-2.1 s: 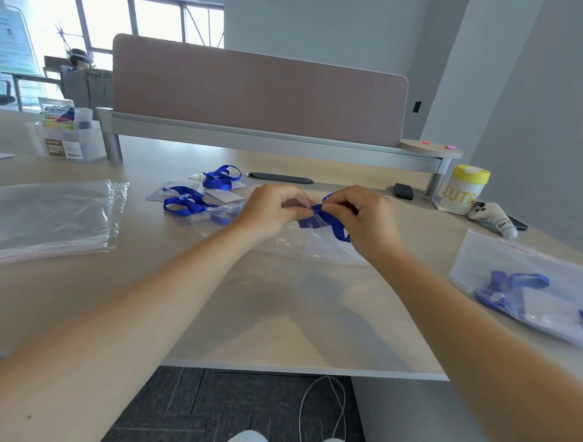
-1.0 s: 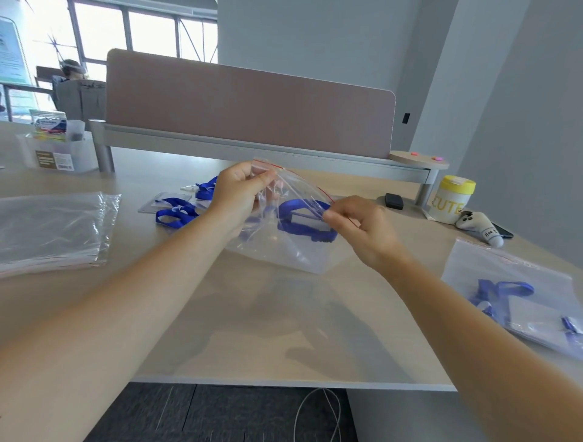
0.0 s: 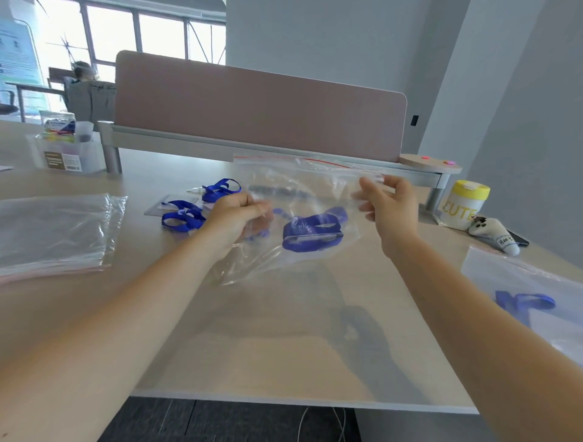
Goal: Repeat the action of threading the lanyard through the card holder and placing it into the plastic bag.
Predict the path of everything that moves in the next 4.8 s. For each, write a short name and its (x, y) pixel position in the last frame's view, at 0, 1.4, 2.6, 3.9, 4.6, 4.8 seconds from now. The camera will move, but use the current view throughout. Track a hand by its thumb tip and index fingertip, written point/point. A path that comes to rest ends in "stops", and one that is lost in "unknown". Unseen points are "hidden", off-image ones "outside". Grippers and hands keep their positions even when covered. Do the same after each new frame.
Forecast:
clear zip bag: (296, 217) (409, 225) (479, 319) (517, 300) stops
card holder with blue lanyard attached: (312, 233) (411, 286) (489, 314) (496, 310) stops
left hand: (268, 204)/(267, 209) (374, 159)/(367, 114) (485, 255)/(491, 237) (357, 253)/(338, 243) (295, 243)/(281, 226) (296, 241)/(283, 224)
right hand: (363, 175)/(373, 174) (542, 174)/(581, 134) outside (437, 261)/(441, 249) (333, 232)/(343, 236) (335, 227)/(338, 229)

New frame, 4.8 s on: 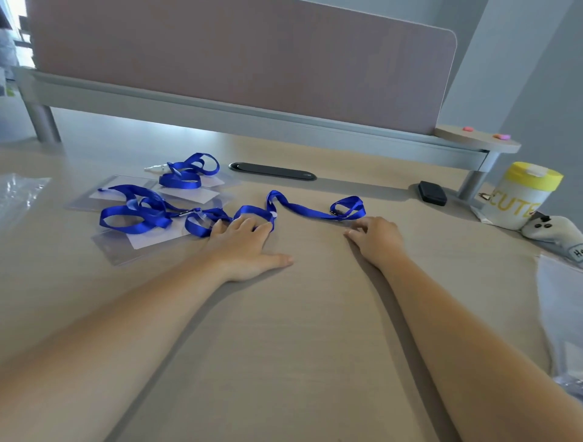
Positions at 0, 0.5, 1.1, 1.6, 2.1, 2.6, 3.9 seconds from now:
blue lanyard with white buckle: (312, 210) (313, 223) (313, 232) (307, 220) (308, 228) (310, 227) (359, 301)
clear card holder with white card: (148, 238) (148, 238) (148, 238) (158, 236) (166, 258) (174, 262) (322, 297)
left hand: (291, 253)/(273, 223) (289, 251)/(271, 223) (256, 261)/(240, 235) (200, 257)/(181, 220) (151, 277)/(131, 285) (168, 284)/(143, 247) (329, 256)/(294, 268)
right hand: (346, 227)/(349, 229) (361, 235)/(362, 238) (349, 219)/(340, 223) (284, 237)/(266, 227) (261, 258)/(244, 243) (273, 256)/(252, 236) (348, 259)/(381, 286)

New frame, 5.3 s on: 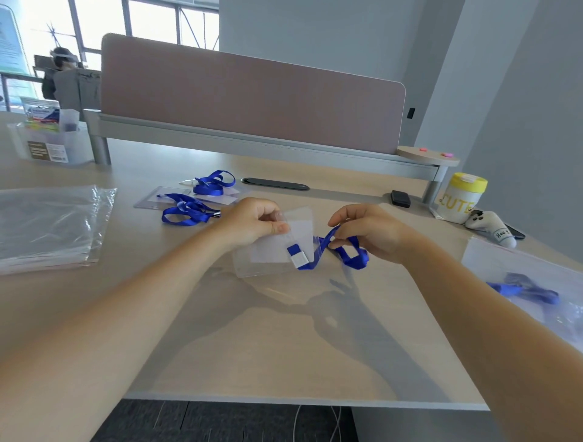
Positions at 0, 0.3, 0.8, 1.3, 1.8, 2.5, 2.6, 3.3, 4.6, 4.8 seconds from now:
blue lanyard with white buckle: (332, 249) (331, 250) (338, 252) (330, 246) (323, 236) (308, 224) (308, 225) (313, 243) (306, 215) (304, 220)
clear card holder with white card: (275, 244) (274, 250) (281, 257) (285, 248) (275, 231) (278, 222) (277, 223) (283, 249) (285, 226) (284, 227)
left hand: (288, 226)/(282, 228) (291, 235)/(282, 237) (295, 240)/(286, 241) (297, 221)/(292, 215) (288, 202)/(289, 199) (279, 201)/(285, 197) (281, 206)/(290, 198) (300, 233)/(306, 228) (294, 204)/(292, 205) (294, 207)/(293, 208)
right hand: (335, 237)/(330, 229) (330, 234)/(321, 227) (321, 228)/(320, 225) (315, 214)/(308, 210) (315, 219)/(311, 225) (314, 237)/(319, 245) (315, 238)/(322, 246) (321, 211)/(316, 213) (300, 218)/(323, 212) (295, 223)/(297, 207)

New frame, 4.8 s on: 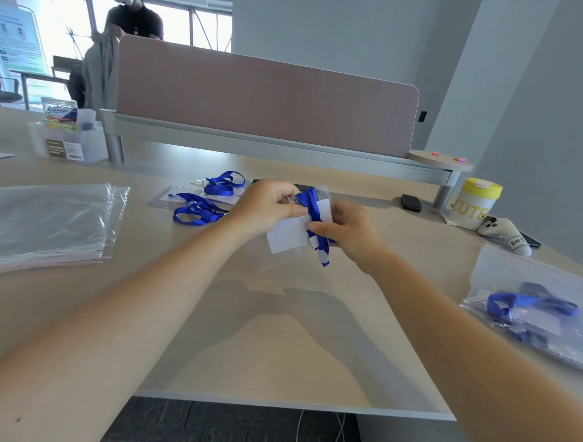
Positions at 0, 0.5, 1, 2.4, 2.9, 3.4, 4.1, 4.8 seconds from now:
blue lanyard with white buckle: (315, 223) (303, 235) (233, 230) (236, 217) (229, 226) (237, 212) (226, 210) (209, 217)
clear card holder with white card: (295, 230) (283, 239) (214, 232) (214, 217) (221, 224) (242, 215) (215, 208) (203, 238)
clear zip bag: (58, 224) (58, 224) (58, 224) (136, 224) (201, 231) (207, 225) (220, 228) (216, 235)
left hand: (306, 210)/(305, 211) (303, 213)/(281, 218) (123, 246)/(108, 216) (129, 251)/(142, 226) (152, 230)/(181, 212) (159, 259)/(162, 208) (189, 204)/(199, 194) (191, 192)/(202, 184)
right hand: (306, 226)/(308, 210) (294, 241)/(295, 236) (221, 238)/(225, 236) (225, 225)/(223, 221) (232, 226)/(238, 218) (242, 219)/(248, 214) (236, 208)/(224, 193) (225, 217)/(226, 193)

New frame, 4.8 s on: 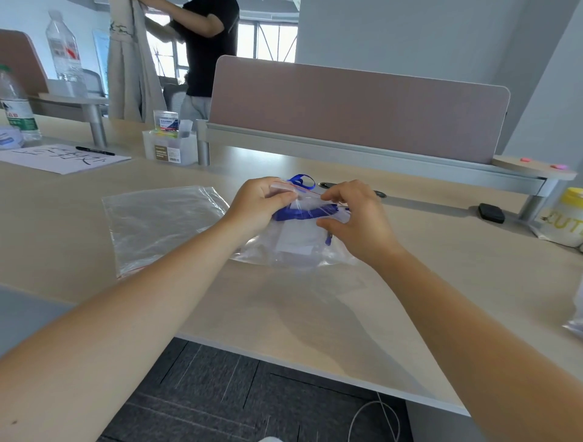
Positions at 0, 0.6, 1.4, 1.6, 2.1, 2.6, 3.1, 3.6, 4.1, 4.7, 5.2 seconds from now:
blue lanyard with white buckle: (305, 214) (302, 205) (297, 203) (299, 200) (365, 228) (524, 278) outside outside outside outside outside
clear card holder with white card: (299, 233) (293, 221) (292, 223) (292, 221) (370, 245) outside outside outside outside outside outside
clear zip bag: (296, 232) (295, 205) (293, 207) (300, 200) (373, 191) (534, 220) outside outside outside outside outside
left hand: (291, 192)/(301, 185) (273, 150)/(281, 151) (250, 207)/(251, 204) (252, 184)/(252, 190) (331, 145)/(334, 146) (473, 130)/(467, 103) outside outside outside (555, 282)/(529, 261) (394, 254)/(370, 243)
right hand: (319, 216)/(320, 194) (342, 193)/(345, 180) (337, 191)/(340, 203) (349, 178)/(351, 190) (424, 200)/(443, 176) outside outside outside outside outside (508, 271)/(512, 251)

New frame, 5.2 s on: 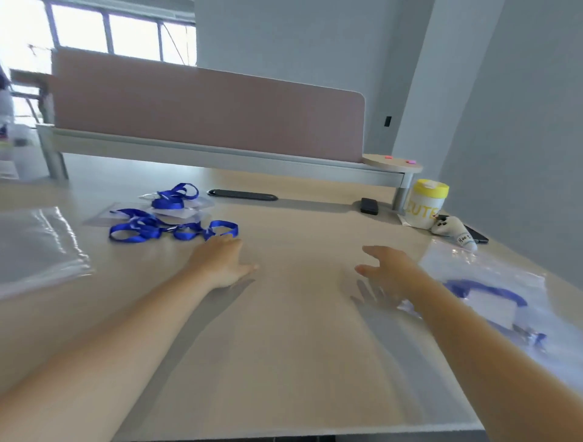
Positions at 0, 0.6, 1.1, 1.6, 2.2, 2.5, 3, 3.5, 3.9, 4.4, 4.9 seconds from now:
blue lanyard with black clip: (208, 231) (208, 231) (205, 230) (205, 223) (239, 244) (245, 250) (246, 248) (239, 248) (243, 250) (249, 258) (240, 261)
clear card holder with white card: (178, 213) (178, 213) (178, 213) (184, 214) (207, 235) (216, 236) (215, 229) (217, 208) (226, 218) (217, 226) (218, 235)
blue lanyard with metal clip: (137, 227) (137, 227) (137, 227) (137, 227) (148, 245) (179, 252) (183, 268) stops
left hand: (257, 262)/(237, 253) (205, 264)/(189, 243) (187, 239)/(177, 226) (186, 220)/(182, 209) (228, 243)/(223, 241) (222, 239)/(211, 224) (225, 244)/(202, 213) (223, 209)/(202, 190) (233, 206)/(215, 192) (228, 207)/(208, 195) (226, 200)/(213, 205)
right hand: (354, 263)/(361, 243) (230, 254)/(224, 237) (223, 238)/(221, 241) (216, 239)/(215, 240) (259, 235)/(259, 238) (266, 236)/(261, 234) (263, 233)/(259, 231) (262, 220)/(253, 220) (257, 203)/(262, 190) (245, 210)/(261, 189) (232, 208)/(247, 222)

